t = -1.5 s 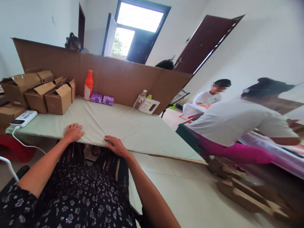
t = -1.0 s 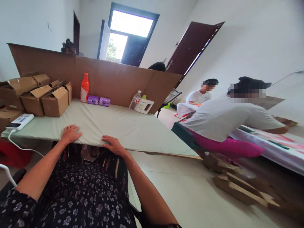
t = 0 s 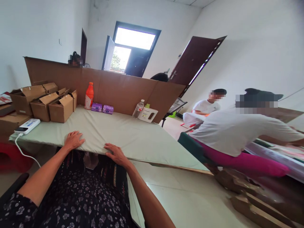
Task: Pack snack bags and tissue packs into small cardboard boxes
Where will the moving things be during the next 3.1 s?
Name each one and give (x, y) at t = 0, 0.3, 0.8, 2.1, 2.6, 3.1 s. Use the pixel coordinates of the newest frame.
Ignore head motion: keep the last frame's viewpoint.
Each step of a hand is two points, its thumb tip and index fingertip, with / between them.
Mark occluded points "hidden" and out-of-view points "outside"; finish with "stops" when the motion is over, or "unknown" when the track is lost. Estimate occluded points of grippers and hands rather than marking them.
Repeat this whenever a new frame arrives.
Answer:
right hand: (106, 154)/(103, 148) (107, 154)/(103, 148) (107, 155)/(103, 149) (139, 135)/(141, 133) unknown

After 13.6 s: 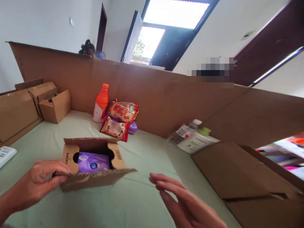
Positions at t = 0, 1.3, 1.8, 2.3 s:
small cardboard box with notched flaps: (93, 165) hidden hidden (145, 172)
purple tissue pack: (94, 163) (139, 137) (142, 131) (142, 131)
right hand: (163, 193)/(154, 187) (144, 138)/(142, 130) (148, 189)/(139, 156) (178, 214)/(174, 162)

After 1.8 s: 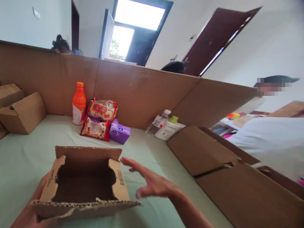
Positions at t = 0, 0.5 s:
right hand: (131, 194)/(120, 158) (161, 217)/(152, 158)

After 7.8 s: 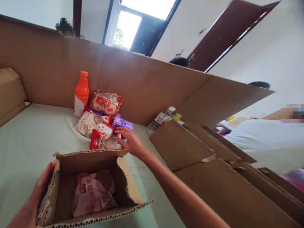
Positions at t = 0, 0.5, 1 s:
right hand: (117, 139)/(112, 136) (143, 173)/(132, 156) outside/(185, 185)

